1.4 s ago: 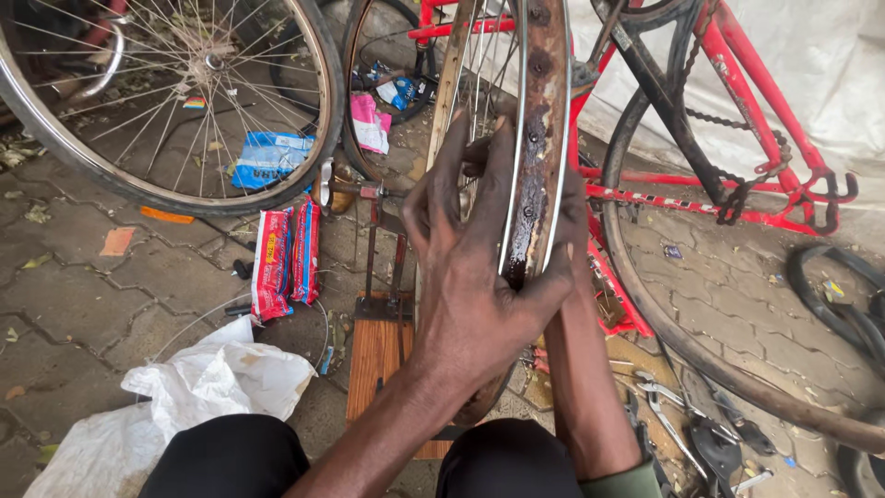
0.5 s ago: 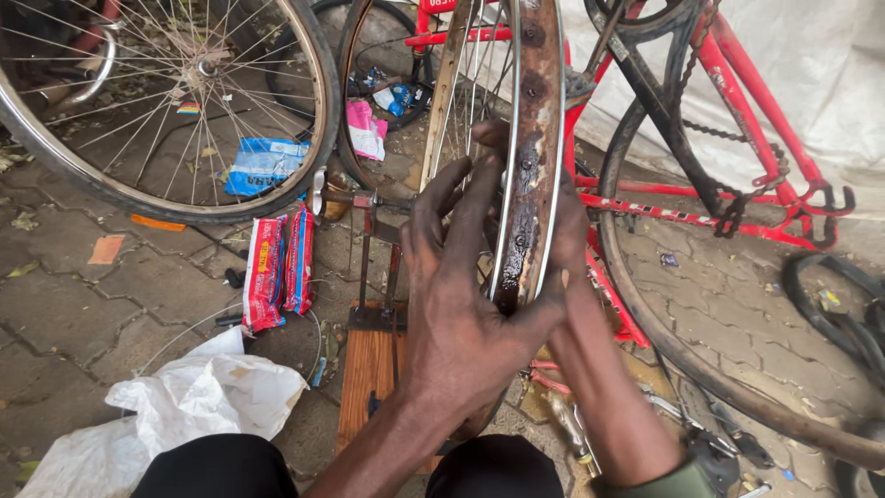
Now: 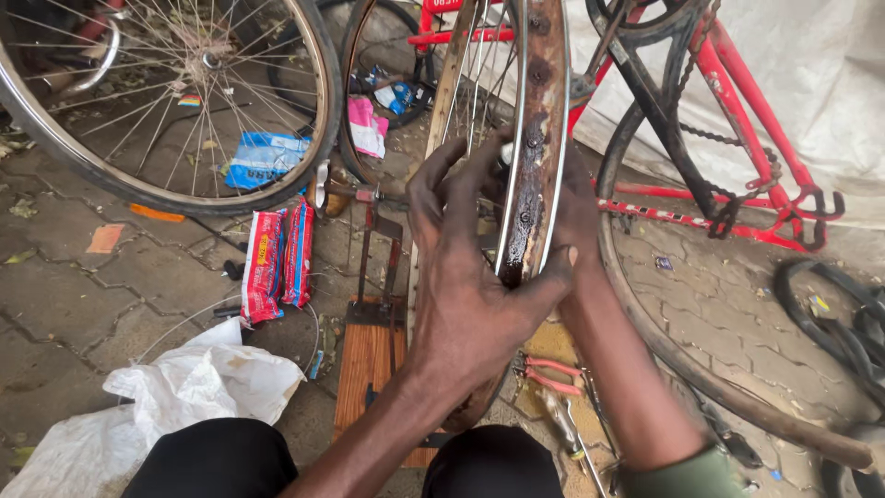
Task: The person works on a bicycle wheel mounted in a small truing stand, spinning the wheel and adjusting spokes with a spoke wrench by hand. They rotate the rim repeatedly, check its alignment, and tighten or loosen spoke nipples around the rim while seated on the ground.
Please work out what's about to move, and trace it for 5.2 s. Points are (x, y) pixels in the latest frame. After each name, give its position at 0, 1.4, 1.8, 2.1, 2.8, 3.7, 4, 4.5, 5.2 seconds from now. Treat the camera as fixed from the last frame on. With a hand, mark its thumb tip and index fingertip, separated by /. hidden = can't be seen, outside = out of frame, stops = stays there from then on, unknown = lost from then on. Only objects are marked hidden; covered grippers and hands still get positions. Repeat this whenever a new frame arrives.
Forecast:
left hand: (554, 264)/(483, 143) (587, 279)/(482, 138) (562, 275)/(492, 152) (551, 273)/(488, 163) (547, 269)/(501, 161) (547, 273)/(505, 164) (540, 278)/(511, 170) (549, 267)/(497, 148) (480, 174)/(492, 192)
right hand: (523, 167)/(508, 151) (566, 243)/(552, 197) (550, 235)/(519, 204) (541, 211)/(513, 184) (536, 201)/(523, 171) (525, 216)/(524, 176) (524, 217)/(529, 173) (488, 220)/(492, 180) (508, 225)/(519, 177)

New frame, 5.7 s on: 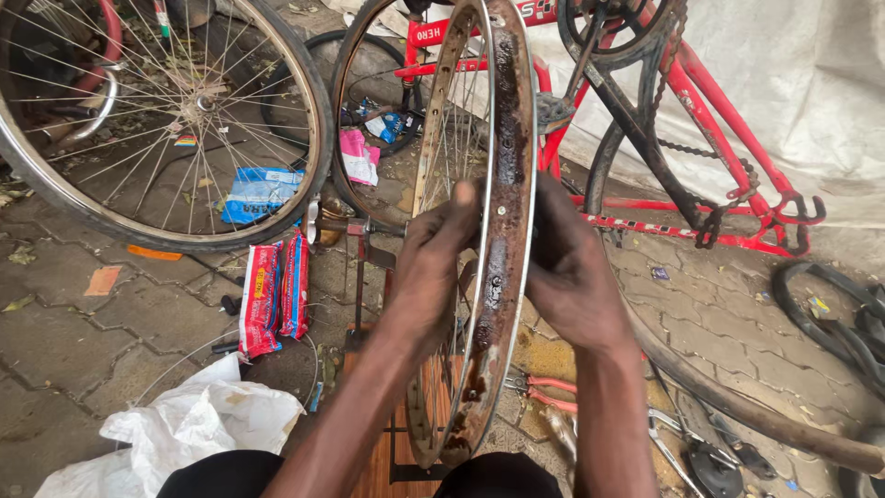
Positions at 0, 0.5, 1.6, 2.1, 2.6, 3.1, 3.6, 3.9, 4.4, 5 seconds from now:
rusty bicycle wheel without tire: (489, 228) (490, 232) (490, 229) (493, 224) (491, 225) (496, 224) (504, 212) (505, 212) (495, 226) (491, 224)
left hand: (465, 204)/(497, 212) (469, 188)/(507, 199) (540, 283)/(467, 167) (532, 297)/(474, 173) (531, 305)/(472, 181) (538, 290)/(484, 178) (552, 285)/(491, 165) (548, 278)/(484, 162) (536, 275)/(477, 178) (533, 274)/(484, 180)
right hand: (489, 246)/(501, 186) (487, 228)/(504, 205) (502, 215)/(496, 180) (504, 230)/(498, 196) (500, 225)/(487, 193) (512, 227)/(500, 196) (533, 231)/(518, 202) (530, 215)/(510, 186) (518, 213)/(499, 186) (531, 225)/(513, 198)

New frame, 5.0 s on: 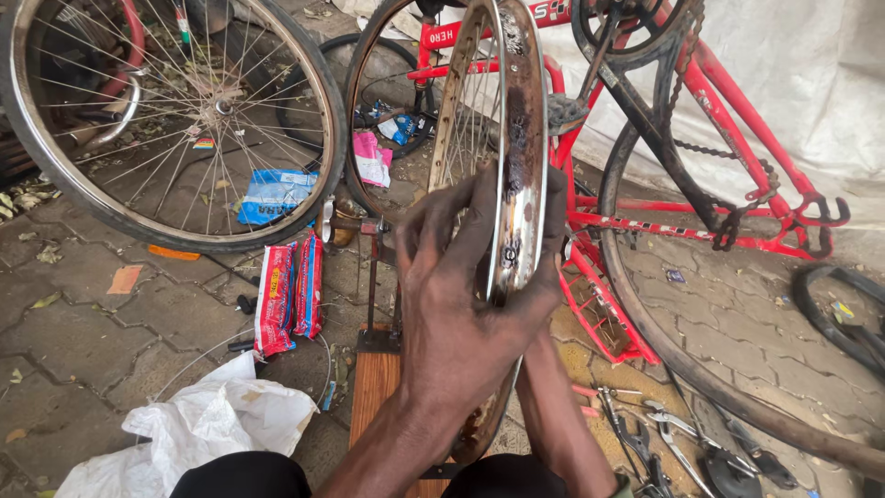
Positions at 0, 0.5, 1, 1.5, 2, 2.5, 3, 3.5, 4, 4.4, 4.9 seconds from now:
rusty bicycle wheel without tire: (503, 224) (505, 224) (504, 221) (505, 230) (498, 227) (502, 233) (523, 286) (515, 284) (521, 313) (488, 353) (497, 356)
small metal spoke wrench: hidden hidden (494, 175) (486, 173) (500, 182) hidden hidden hidden (511, 432) (507, 452) (504, 465)
left hand: (547, 274)/(498, 180) (548, 279)/(494, 178) (553, 257)/(470, 165) (489, 233)/(461, 188) (488, 319)/(451, 339) (481, 320)/(442, 324) (483, 292)/(442, 304) (473, 325)/(467, 323) (394, 303)/(397, 310) (410, 330)/(422, 312) (509, 357)/(457, 368)
right hand: (544, 226)/(526, 199) (533, 191)/(495, 170) (512, 147)/(486, 158) (502, 203)/(523, 143) (515, 191)/(509, 156) (514, 192)/(532, 138) (557, 240)/(559, 225) (536, 337)/(533, 316) (501, 440)/(508, 431) (496, 463)/(503, 459) (492, 478)/(500, 474)

